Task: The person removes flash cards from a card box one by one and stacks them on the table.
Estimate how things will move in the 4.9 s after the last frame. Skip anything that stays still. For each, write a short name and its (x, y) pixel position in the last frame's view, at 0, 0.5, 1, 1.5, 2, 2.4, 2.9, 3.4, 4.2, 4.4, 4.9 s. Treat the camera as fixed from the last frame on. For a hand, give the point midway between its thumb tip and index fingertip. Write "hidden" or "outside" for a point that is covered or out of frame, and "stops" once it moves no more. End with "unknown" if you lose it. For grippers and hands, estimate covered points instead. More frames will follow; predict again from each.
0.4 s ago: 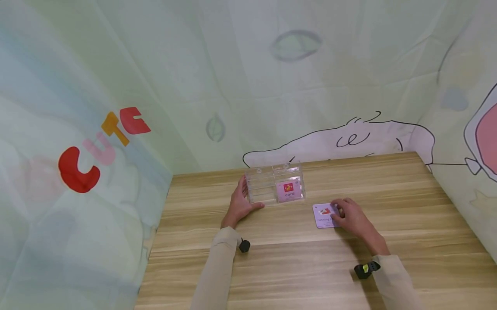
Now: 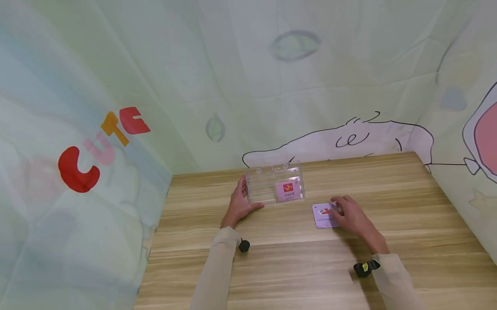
pink flash card with red square picture: (288, 190) (288, 190) (288, 190) (288, 190) (288, 191) (289, 192) (289, 192) (295, 192) (311, 193) (315, 194) (322, 205)
right hand: (320, 204) (307, 197) (291, 191) (285, 190) (285, 190) (284, 192) (284, 192) (288, 188) (303, 188) (307, 190) (314, 198)

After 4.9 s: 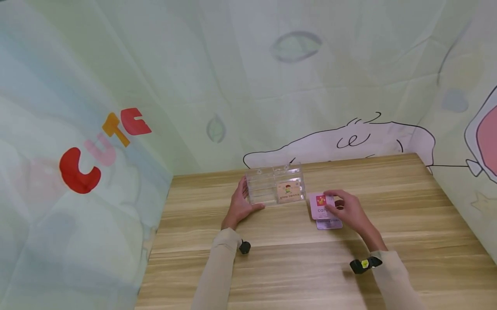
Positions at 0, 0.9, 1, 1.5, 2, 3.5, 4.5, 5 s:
pink flash card with red square picture: (322, 206) (328, 215) (328, 215) (327, 215) (327, 216) (325, 220) stops
right hand: (315, 199) (320, 208) (319, 208) (318, 209) (319, 209) (308, 197) (287, 191) (287, 191)

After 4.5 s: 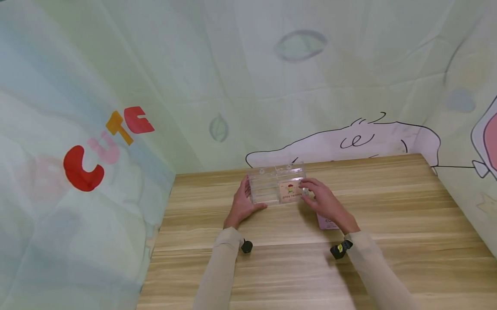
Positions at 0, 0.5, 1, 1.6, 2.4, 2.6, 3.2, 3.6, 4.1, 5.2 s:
peach 'play tennis' flash card: (290, 190) (290, 190) (292, 192) (292, 191) (296, 192) (299, 191) (308, 192) (318, 196) (326, 205) (330, 215)
right hand: (290, 191) (290, 191) (288, 191) (287, 194) (291, 190) (293, 188) (301, 186) (311, 189) (319, 198) (322, 209)

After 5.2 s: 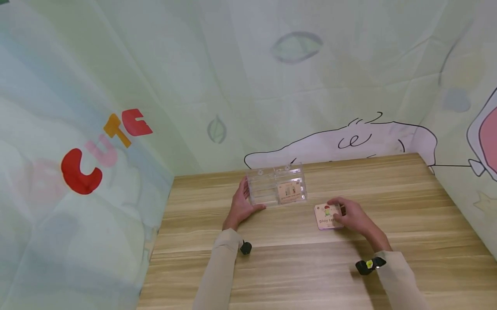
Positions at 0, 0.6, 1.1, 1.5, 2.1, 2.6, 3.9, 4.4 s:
right hand: (320, 209) (318, 211) (319, 211) (319, 212) (318, 211) (310, 197) (284, 193) (286, 190)

